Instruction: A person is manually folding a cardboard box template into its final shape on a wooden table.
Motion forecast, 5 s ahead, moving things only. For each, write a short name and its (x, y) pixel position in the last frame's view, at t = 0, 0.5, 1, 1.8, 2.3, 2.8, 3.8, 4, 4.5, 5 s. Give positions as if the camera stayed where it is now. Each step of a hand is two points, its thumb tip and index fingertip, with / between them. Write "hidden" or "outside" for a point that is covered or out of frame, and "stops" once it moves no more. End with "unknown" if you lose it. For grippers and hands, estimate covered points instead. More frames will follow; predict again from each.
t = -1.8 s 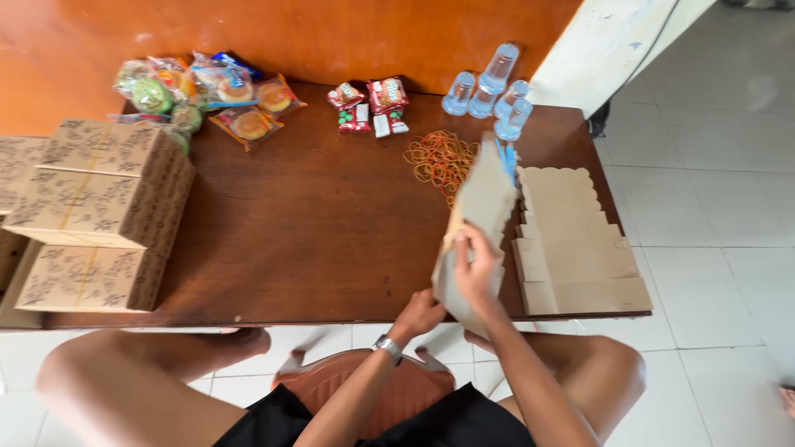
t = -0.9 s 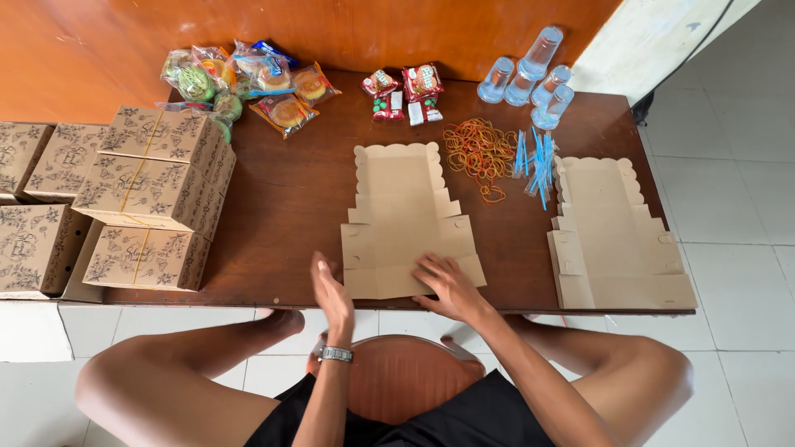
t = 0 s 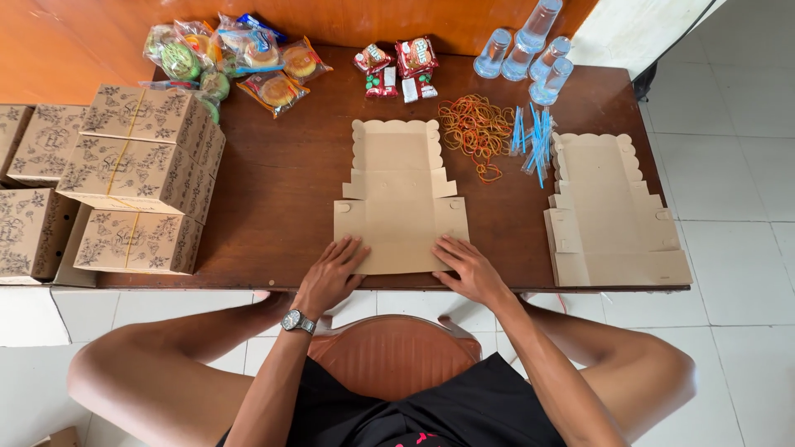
left hand: (361, 275)/(369, 248) (358, 250)/(361, 242) (350, 229)/(332, 199) (419, 258)/(407, 233) (393, 258)/(379, 231) (386, 264)/(377, 232) (392, 260)/(378, 231) (392, 258)/(379, 231) (353, 287)/(367, 263) (353, 277)/(359, 251)
right hand: (434, 272)/(433, 250) (445, 252)/(442, 244) (452, 235)/(469, 204) (447, 236)/(453, 216) (448, 236)/(452, 217) (352, 261)/(356, 230) (392, 260)/(399, 230) (419, 260)/(420, 231) (446, 265)/(438, 238) (445, 271)/(444, 242)

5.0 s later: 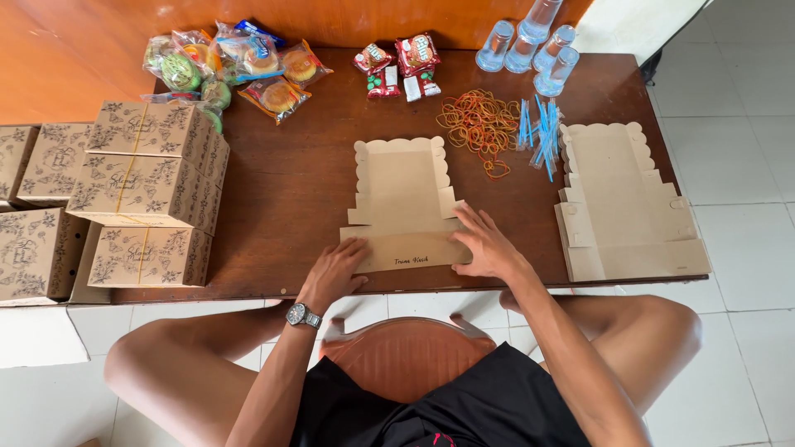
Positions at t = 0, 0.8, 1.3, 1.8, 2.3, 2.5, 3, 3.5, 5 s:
left hand: (364, 281)/(369, 254) (370, 265)/(365, 233) (365, 248)/(360, 225) (346, 223)/(340, 228) (355, 224)/(334, 203) (358, 226)/(343, 205) (366, 235)/(377, 226) (386, 242)/(379, 225) (396, 248)/(385, 226)
right hand: (457, 271)/(454, 242) (450, 261)/(451, 234) (465, 241)/(456, 229) (466, 218)/(483, 236) (459, 216)/(481, 216) (458, 219)/(480, 198) (453, 229)/(447, 221) (441, 237)/(446, 219) (433, 247)/(434, 223)

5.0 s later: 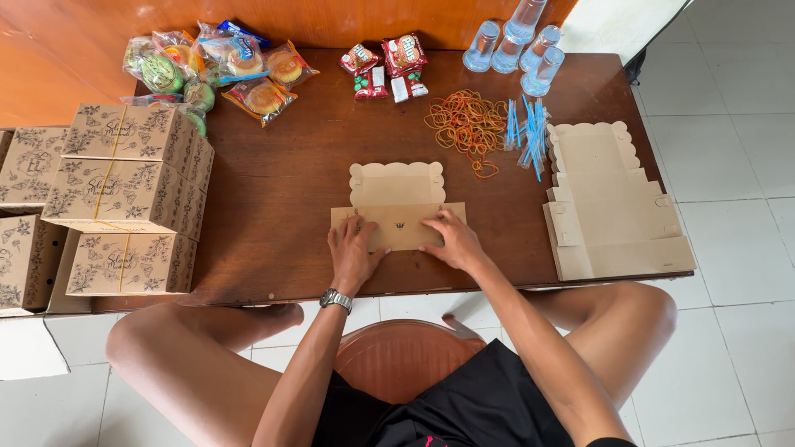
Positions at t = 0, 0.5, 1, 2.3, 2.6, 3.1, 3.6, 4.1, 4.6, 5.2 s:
left hand: (386, 251)/(374, 229) (396, 253)/(378, 229) (404, 253)/(380, 230) (402, 256)/(380, 223) (410, 254)/(399, 226) (388, 262)/(395, 254) (391, 258)/(395, 249) (391, 259)/(395, 249) (393, 259)/(395, 248) (391, 238)/(394, 234)
right hand: (423, 250)/(424, 225) (441, 248)/(440, 221) (440, 250)/(439, 223) (405, 248)/(400, 211) (406, 220)/(404, 209) (404, 275)/(409, 267) (394, 206)/(389, 165) (394, 203)/(385, 138) (394, 200)/(386, 159) (380, 193)/(386, 161)

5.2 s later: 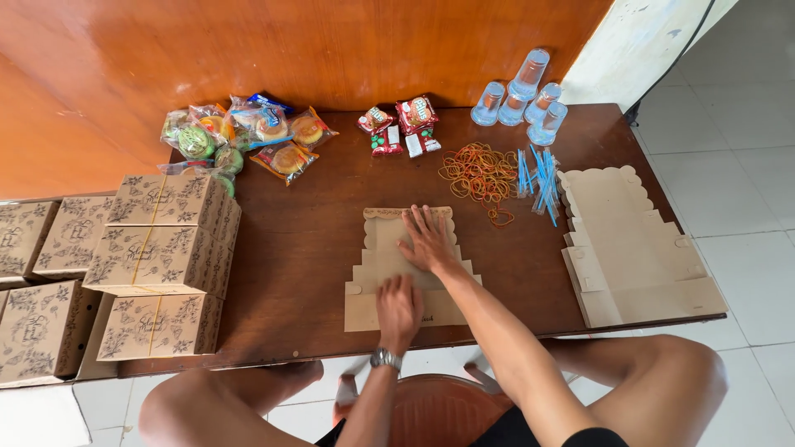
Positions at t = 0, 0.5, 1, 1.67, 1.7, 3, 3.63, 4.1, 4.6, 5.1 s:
brown cardboard box template: (411, 271) (412, 271) (412, 271) (412, 272) (413, 272) (417, 267) (418, 276) (421, 266) (424, 284) (424, 287)
left hand: (414, 290)/(416, 285) (412, 230)/(403, 211) (403, 229)/(389, 213) (397, 225)/(381, 213) (397, 226)/(381, 213) (417, 329)/(437, 313) (424, 326)/(436, 319) (425, 326)/(435, 319) (440, 359)/(438, 319) (436, 356)/(437, 321)
right hand: (400, 244)/(404, 213) (406, 249)/(404, 214) (402, 245)/(406, 213) (413, 225)/(432, 211) (417, 220)/(433, 211) (420, 214)/(424, 218) (412, 217)/(419, 207) (425, 204)/(426, 202) (434, 223)/(433, 221) (423, 275)/(429, 270)

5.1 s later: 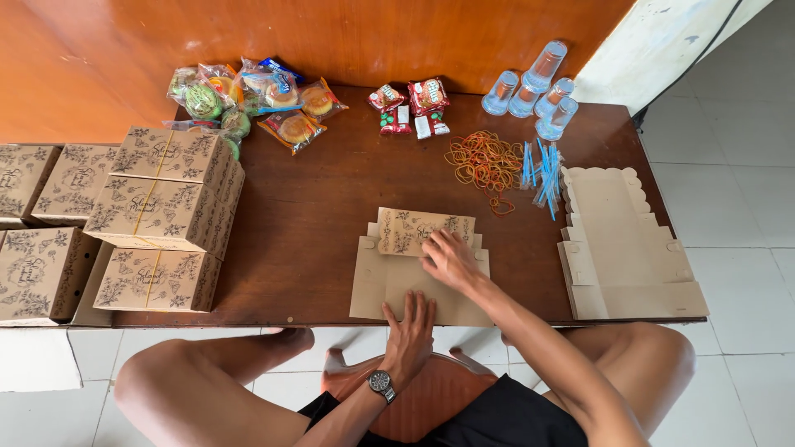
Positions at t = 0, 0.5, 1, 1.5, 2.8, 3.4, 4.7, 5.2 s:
left hand: (426, 334)/(431, 301) (435, 341)/(432, 299) (419, 323)/(428, 302) (423, 322)/(431, 300) (404, 235)/(400, 213) (402, 242)/(399, 215) (412, 234)/(401, 214) (433, 235)/(423, 214)
right hand: (421, 256)/(428, 250) (423, 250)/(427, 245) (419, 251)/(421, 220) (420, 252)/(419, 218) (421, 250)/(418, 219) (392, 236)/(401, 218) (422, 238)/(443, 214) (427, 245)/(443, 215)

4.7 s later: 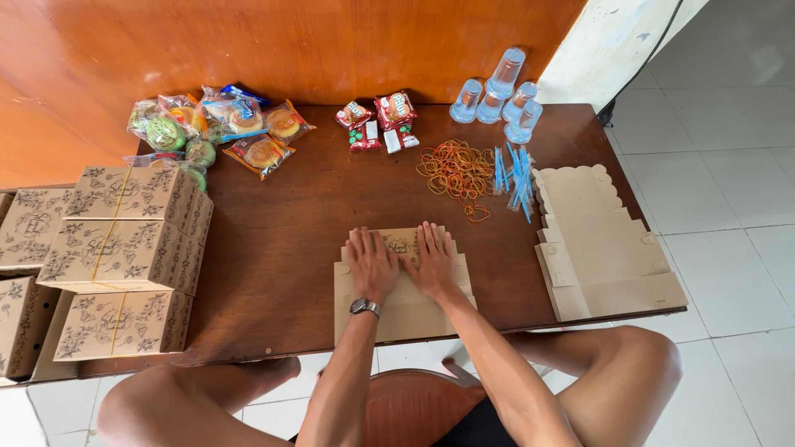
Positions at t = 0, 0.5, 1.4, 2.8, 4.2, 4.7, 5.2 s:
brown cardboard box template: (402, 284) (403, 285) (406, 283) (408, 263) (399, 263) (397, 255) (407, 250)
left hand: (389, 251)/(377, 231) (410, 250)/(399, 230) (392, 326)/(392, 318) (374, 351)/(393, 304) (337, 301)/(332, 291) (325, 288)/(322, 283) (343, 306)/(343, 273)
right hand: (399, 255)/(419, 228) (406, 260)/(419, 229) (424, 263)/(422, 248) (431, 300)/(428, 261) (473, 278)/(467, 259) (456, 298)/(445, 273) (466, 267)/(457, 265)

